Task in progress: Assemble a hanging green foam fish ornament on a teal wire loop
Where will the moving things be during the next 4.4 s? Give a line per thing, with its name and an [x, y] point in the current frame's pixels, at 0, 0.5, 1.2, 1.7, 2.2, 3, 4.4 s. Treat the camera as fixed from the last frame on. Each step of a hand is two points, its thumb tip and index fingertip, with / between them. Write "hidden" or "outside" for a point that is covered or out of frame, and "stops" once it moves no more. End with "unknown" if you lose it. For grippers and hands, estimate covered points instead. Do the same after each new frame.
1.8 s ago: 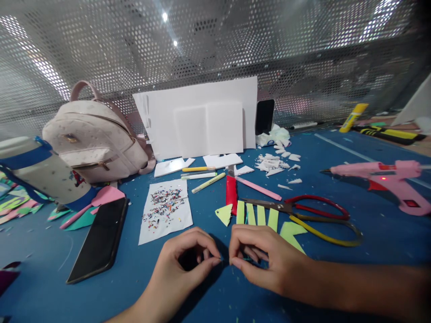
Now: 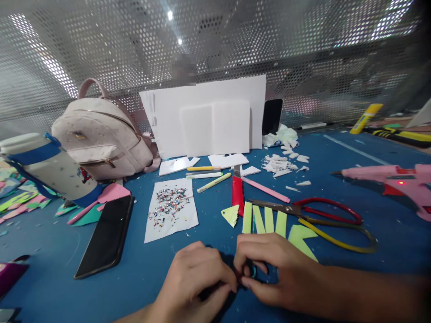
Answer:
left hand: [231, 276]/[237, 296] [228, 277]/[237, 297] [245, 313]/[240, 318] [240, 317]/[244, 322] [238, 317]/[242, 321] [201, 237]/[207, 249] [165, 202]/[184, 195]
right hand: [247, 279]/[242, 278] [249, 276]/[243, 278] [244, 299]/[246, 297] [247, 301]/[248, 301] [242, 293]/[243, 294] [247, 287]/[244, 295] [246, 284]/[248, 298]

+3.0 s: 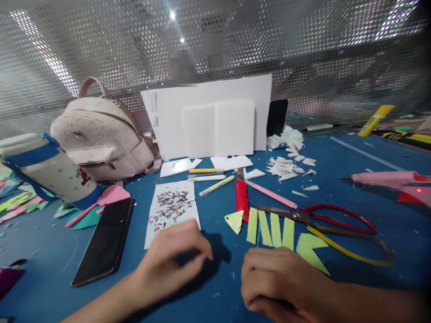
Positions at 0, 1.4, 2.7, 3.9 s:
left hand: [204, 247]/[211, 261] [166, 206]/[186, 198] [161, 203]/[180, 196] [148, 199]/[170, 195]

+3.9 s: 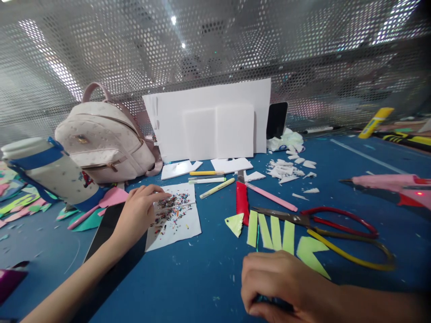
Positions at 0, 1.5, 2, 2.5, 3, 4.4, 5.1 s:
teal wire loop: [259, 240] [262, 243] [263, 243] [263, 241] [284, 273] [280, 281] [278, 281]
left hand: [149, 201]/[171, 198] [175, 195]/[181, 196] [185, 191]/[180, 191] [210, 213]/[208, 217] [231, 255]/[230, 257] [237, 267]/[234, 267] [236, 270]/[242, 276]
right hand: [252, 302]/[255, 319] [259, 316]/outside [259, 316]/outside [256, 303]/[257, 310] [254, 263]/[257, 269] [258, 275]/[261, 281] [258, 275]/[260, 280]

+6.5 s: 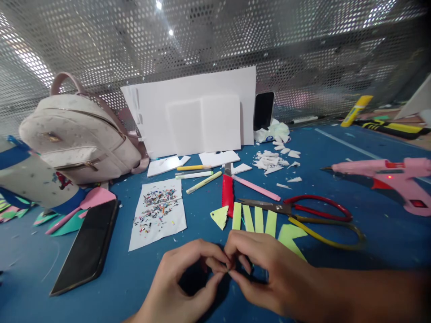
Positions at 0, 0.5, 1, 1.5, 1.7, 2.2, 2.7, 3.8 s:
green foam fish: [259, 220] [259, 220] [259, 220] [259, 220] [259, 220] [259, 220] [259, 220] [263, 229]
teal wire loop: [242, 223] [244, 224] [244, 220] [239, 237] [247, 226] [273, 199] [245, 197] [224, 206]
left hand: [220, 269]/[229, 267] [214, 263]/[224, 261] [214, 263]/[222, 266] [218, 241]/[231, 244] [225, 220]/[241, 223] [228, 202]/[232, 196] [255, 216]/[255, 201] [195, 215]/[200, 216]
right hand: [235, 273]/[233, 271] [235, 276]/[232, 271] [228, 271]/[229, 267] [229, 252]/[232, 249] [234, 230]/[237, 229] [270, 175]/[274, 178] [248, 153]/[250, 156] [253, 179]/[248, 172]

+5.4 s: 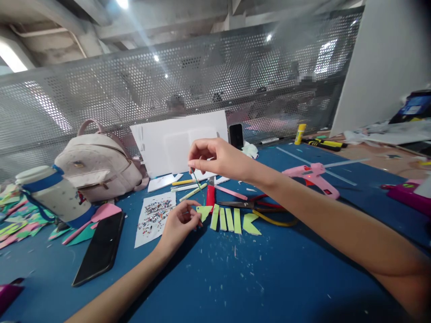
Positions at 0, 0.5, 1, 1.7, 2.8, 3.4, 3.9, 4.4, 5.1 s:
green foam fish: [229, 219] [227, 219] [226, 219] [225, 219] [226, 220] [227, 220] [228, 220] [228, 220] [222, 225]
teal wire loop: [199, 187] [201, 189] [200, 191] [201, 191] [202, 189] [202, 189] [200, 191] [205, 189] [201, 197]
left hand: [203, 213]/[200, 207] [203, 214]/[200, 207] [203, 213]/[200, 207] [202, 213]/[199, 207] [202, 214]/[200, 206] [204, 216]/[202, 212] [202, 214]/[206, 212] [199, 210]/[201, 213] [194, 207]/[190, 213]
right hand: [190, 165]/[192, 166] [190, 170]/[192, 170] [191, 173]/[193, 173] [191, 175]/[193, 176] [192, 170]/[196, 170] [191, 169]/[194, 169] [192, 169]/[194, 170] [193, 171]/[195, 171] [192, 176]/[193, 177]

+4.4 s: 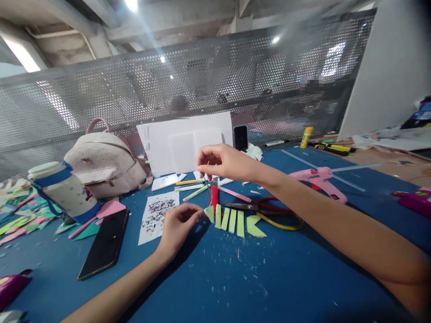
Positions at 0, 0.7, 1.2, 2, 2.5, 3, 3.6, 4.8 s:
green foam fish: [232, 221] [226, 225] [225, 225] [225, 226] [222, 230] stops
teal wire loop: [209, 189] [206, 197] [204, 196] [194, 202] [192, 208] [190, 212] [192, 214] [196, 206]
left hand: [203, 211]/[205, 213] [198, 207]/[194, 213] [194, 201]/[191, 207] [191, 200]/[189, 203] [190, 199]/[186, 202] [187, 198]/[184, 201] [186, 197]/[185, 202] [192, 200]/[190, 203]
right hand: [199, 171]/[201, 171] [197, 176]/[199, 176] [198, 184]/[197, 184] [196, 194]/[195, 194] [200, 205]/[198, 207] [198, 210]/[198, 211] [199, 216]/[200, 217] [197, 203]/[199, 203]

